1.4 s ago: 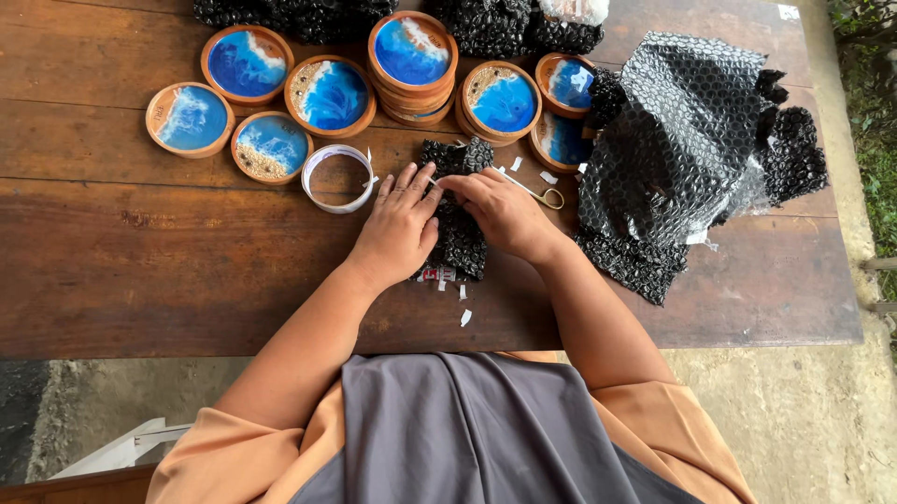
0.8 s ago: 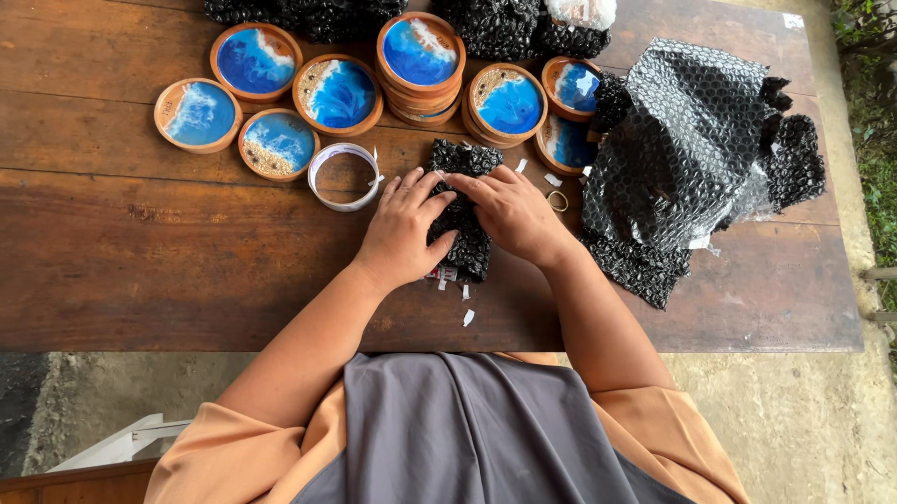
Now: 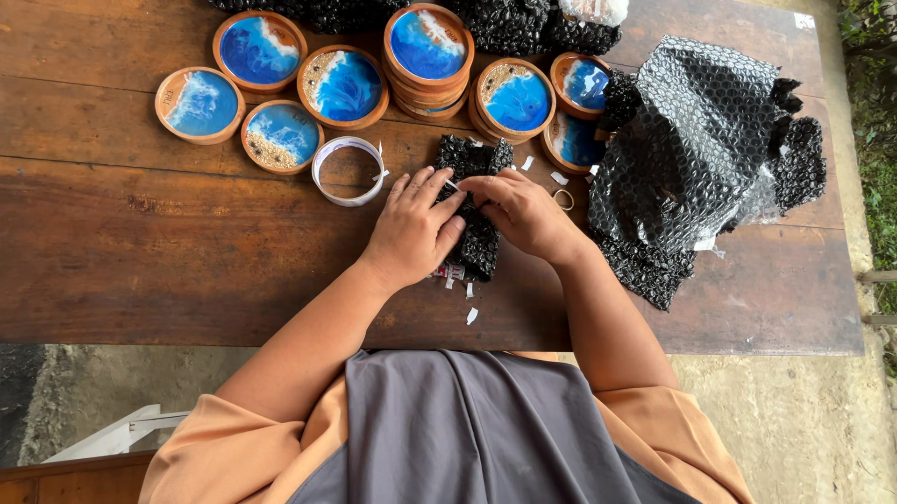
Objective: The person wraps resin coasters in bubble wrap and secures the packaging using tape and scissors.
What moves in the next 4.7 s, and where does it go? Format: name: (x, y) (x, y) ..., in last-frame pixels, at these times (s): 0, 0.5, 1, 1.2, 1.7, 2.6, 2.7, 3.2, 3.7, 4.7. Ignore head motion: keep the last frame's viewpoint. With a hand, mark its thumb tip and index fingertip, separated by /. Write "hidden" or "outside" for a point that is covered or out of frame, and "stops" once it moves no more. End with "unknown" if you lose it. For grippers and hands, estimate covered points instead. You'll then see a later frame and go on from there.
small white tape strip: (451, 183) (454, 186) (463, 141) (466, 143) (468, 198) (468, 198) (472, 197) (465, 191) (467, 199) (470, 215)
left hand: (460, 223)/(462, 198) (458, 231)/(466, 201) (458, 235)/(468, 192) (460, 232)/(467, 207) (468, 235)/(466, 209) (470, 233)/(474, 202) (470, 234)/(478, 196) (457, 215)/(467, 204) (463, 221)/(471, 187) (462, 191)/(448, 166)
right hand: (483, 206)/(461, 182) (475, 204)/(463, 190) (477, 204)/(470, 145) (490, 200)/(474, 148) (481, 194)/(479, 195) (478, 191)/(491, 187) (480, 195)/(489, 185) (492, 185)/(511, 171) (484, 181)/(509, 157) (482, 183)/(479, 172)

